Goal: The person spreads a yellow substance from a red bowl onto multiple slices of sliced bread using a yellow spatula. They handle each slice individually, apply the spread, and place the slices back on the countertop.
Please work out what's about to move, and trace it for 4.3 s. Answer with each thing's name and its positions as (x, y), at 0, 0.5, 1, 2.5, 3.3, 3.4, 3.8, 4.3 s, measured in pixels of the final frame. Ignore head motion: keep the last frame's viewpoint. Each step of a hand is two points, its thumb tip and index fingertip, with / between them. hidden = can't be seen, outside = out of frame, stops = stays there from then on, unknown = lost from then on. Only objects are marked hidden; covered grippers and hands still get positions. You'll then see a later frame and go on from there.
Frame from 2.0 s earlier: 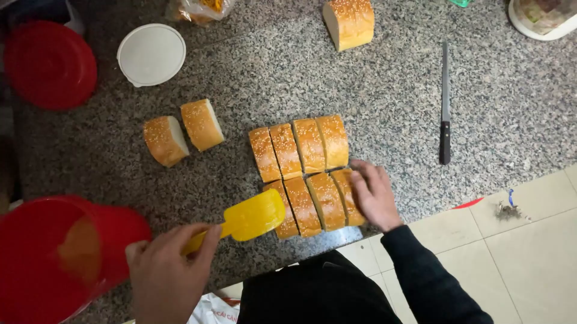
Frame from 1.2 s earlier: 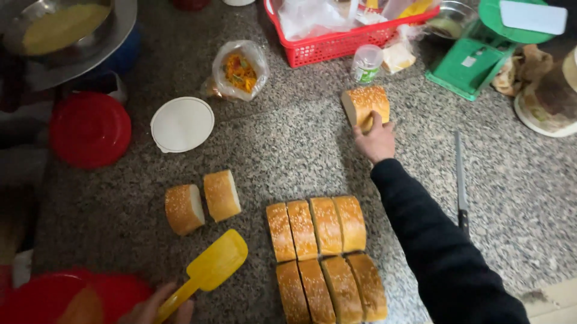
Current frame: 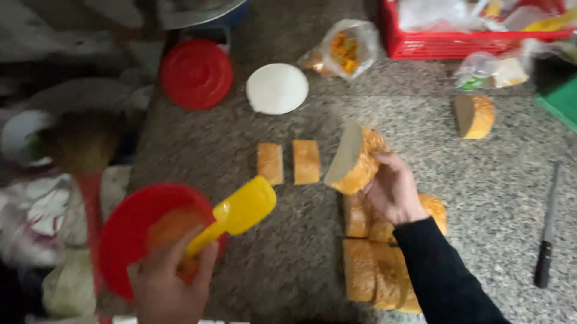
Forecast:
yellow spatula: (234, 214) (86, 241) (112, 208) (145, 237) (180, 244) (167, 244) (141, 219) (165, 251)
sesame bread slice: (355, 159) (247, 238) (244, 268) (238, 239) (231, 253) (227, 252) (240, 262) (246, 254)
left hand: (212, 246)/(197, 228) (64, 278)/(69, 279) (85, 235)/(96, 236) (117, 250)/(109, 243) (149, 245)/(152, 252) (137, 247)/(143, 244) (114, 221)/(100, 231) (131, 252)/(141, 249)
right hand: (375, 157)/(370, 133) (273, 198)/(241, 207) (268, 224)/(246, 235) (269, 205)/(255, 201) (261, 209)/(246, 198) (261, 210)/(245, 199) (267, 215)/(246, 209) (275, 210)/(258, 205)

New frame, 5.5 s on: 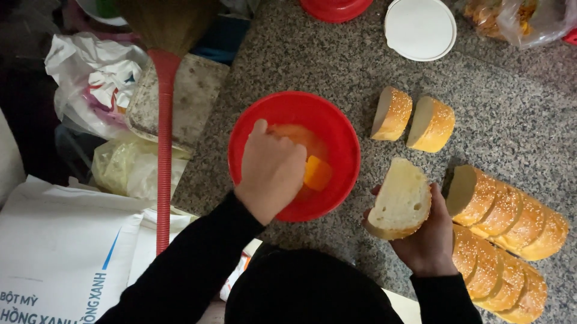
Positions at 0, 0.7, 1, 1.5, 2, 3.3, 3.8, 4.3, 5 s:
yellow spatula: (312, 171) (372, 163) (369, 200) (420, 168) (378, 185) (300, 163) (313, 173) (307, 172) (383, 148)
sesame bread slice: (399, 201) (399, 178) (411, 181) (386, 219) (404, 223) (383, 187) (385, 201) (389, 208) (381, 190)
left hand: (298, 162)/(288, 182) (344, 146)/(336, 152) (327, 210)/(335, 190) (410, 129)/(358, 140) (357, 171)/(349, 161) (286, 161)/(267, 186) (293, 155)/(287, 175) (294, 165)/(284, 173) (336, 136)/(342, 136)
right hand: (436, 183)/(397, 171) (439, 158)/(406, 145) (442, 157)/(412, 151) (391, 178)/(372, 161) (420, 171)/(377, 181) (361, 199)/(401, 163) (404, 206)/(406, 162) (423, 181)/(380, 178) (421, 153)/(386, 148)

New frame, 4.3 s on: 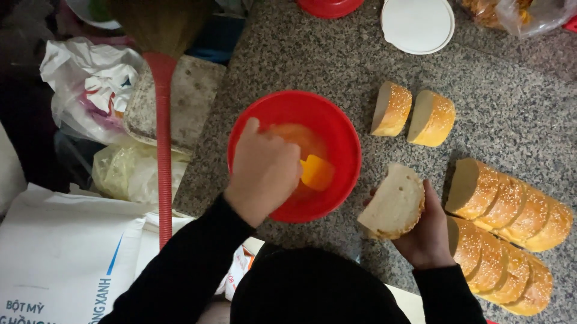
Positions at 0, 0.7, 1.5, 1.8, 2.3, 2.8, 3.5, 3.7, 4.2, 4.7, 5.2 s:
yellow spatula: (311, 170) (391, 144) (379, 172) (373, 178) (317, 135) (316, 167) (310, 168) (322, 161) (360, 194) (425, 165) (367, 220)
sesame bread slice: (394, 203) (377, 185) (395, 201) (406, 198) (404, 198) (400, 201) (392, 191) (396, 182) (398, 171) (377, 212) (411, 196)
left hand: (297, 163)/(288, 172) (342, 134)/(348, 134) (347, 161)/(331, 164) (344, 165)/(334, 168) (290, 128)/(272, 136) (298, 153)/(294, 186) (294, 158)/(277, 179) (283, 155)/(278, 159) (318, 211)/(326, 189) (414, 144)/(365, 135) (349, 204)/(323, 205)
right hand: (428, 175)/(384, 173) (426, 148)/(390, 143) (443, 160)/(407, 141) (455, 166)/(414, 151) (447, 166)/(399, 154) (435, 179)/(394, 168) (434, 180)/(394, 169) (440, 164)/(404, 151) (444, 149)/(408, 139) (395, 169)/(365, 157) (456, 167)/(421, 159)

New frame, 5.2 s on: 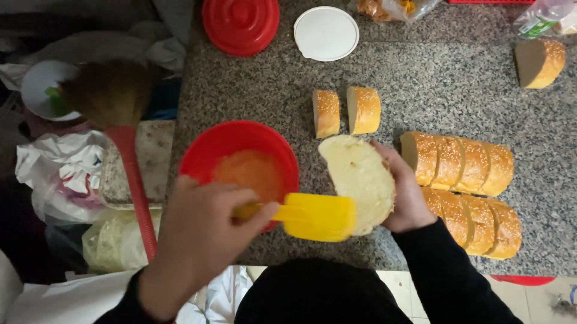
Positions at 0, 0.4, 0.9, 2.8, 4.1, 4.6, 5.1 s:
yellow spatula: (299, 215) (296, 174) (386, 200) (347, 181) (242, 184) (243, 181) (259, 184)
sesame bread slice: (361, 184) (375, 187) (439, 192) (521, 172) stops
sesame bread slice: (540, 63) (540, 63) (540, 63) (509, 55) (359, 173) (349, 186) (349, 188)
left hand: (277, 206)/(261, 214) (265, 172)/(248, 181) (359, 197)/(342, 203) (329, 186)/(317, 189) (220, 198)/(214, 201) (254, 174)/(252, 202) (255, 181)/(249, 205)
right hand: (373, 147)/(347, 149) (392, 149)/(360, 152) (459, 158)/(429, 163) (501, 56)/(531, 52) (377, 139)/(348, 147) (361, 158)/(334, 162) (360, 164)/(333, 167)

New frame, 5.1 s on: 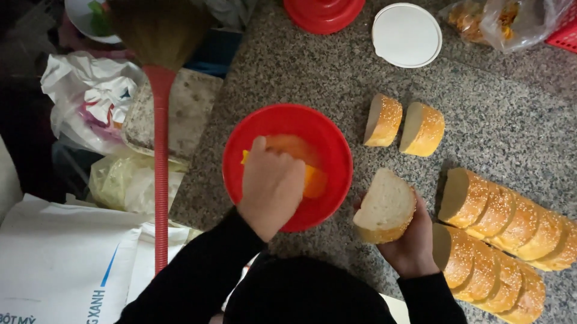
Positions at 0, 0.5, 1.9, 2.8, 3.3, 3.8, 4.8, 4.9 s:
yellow spatula: (304, 176) (337, 159) (319, 177) (291, 172) (306, 178) (307, 174) (387, 204) (409, 177)
sesame bread slice: (385, 206) (389, 196) (410, 210) (398, 212) (395, 209) (394, 195) (377, 221) (380, 224)
left hand: (299, 171)/(288, 196) (301, 163)/(295, 161) (302, 167)/(282, 172) (303, 172)/(292, 199) (301, 168)/(287, 194) (285, 165)/(279, 175) (377, 193)/(351, 168) (405, 180)/(363, 154)
right hand: (411, 187)/(377, 180) (424, 171)/(396, 162) (446, 176)/(414, 159) (422, 193)/(385, 183) (425, 193)/(382, 184) (431, 182)/(399, 170) (389, 170)/(356, 183) (392, 169)/(358, 180)

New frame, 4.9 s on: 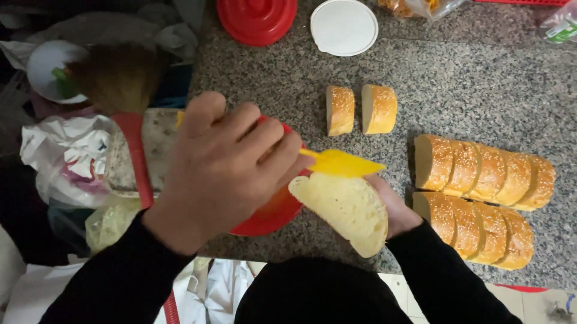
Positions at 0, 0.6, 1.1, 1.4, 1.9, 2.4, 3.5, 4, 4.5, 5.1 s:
yellow spatula: (325, 159) (327, 167) (325, 185) (295, 206) (264, 196) (252, 185) (265, 186) (263, 156) (279, 187) (288, 154)
sesame bread slice: (345, 209) (352, 215) (362, 215) (373, 200) (357, 178) (344, 181) (349, 199) (343, 179) (356, 170) (348, 193)
left hand: (321, 163)/(281, 150) (316, 167)/(293, 160) (307, 177)/(280, 177) (280, 201)/(265, 207) (245, 196)/(236, 199) (239, 183)/(224, 191) (252, 183)/(249, 197) (240, 163)/(233, 159) (256, 191)/(252, 182) (260, 154)/(247, 160)
right hand: (342, 154)/(317, 173) (354, 160)/(324, 172) (365, 166)/(334, 178) (380, 158)/(349, 169) (348, 193)/(390, 159) (324, 197)/(356, 155) (371, 169)/(337, 177) (367, 146)/(338, 146) (379, 139)/(343, 139) (368, 150)/(339, 139)

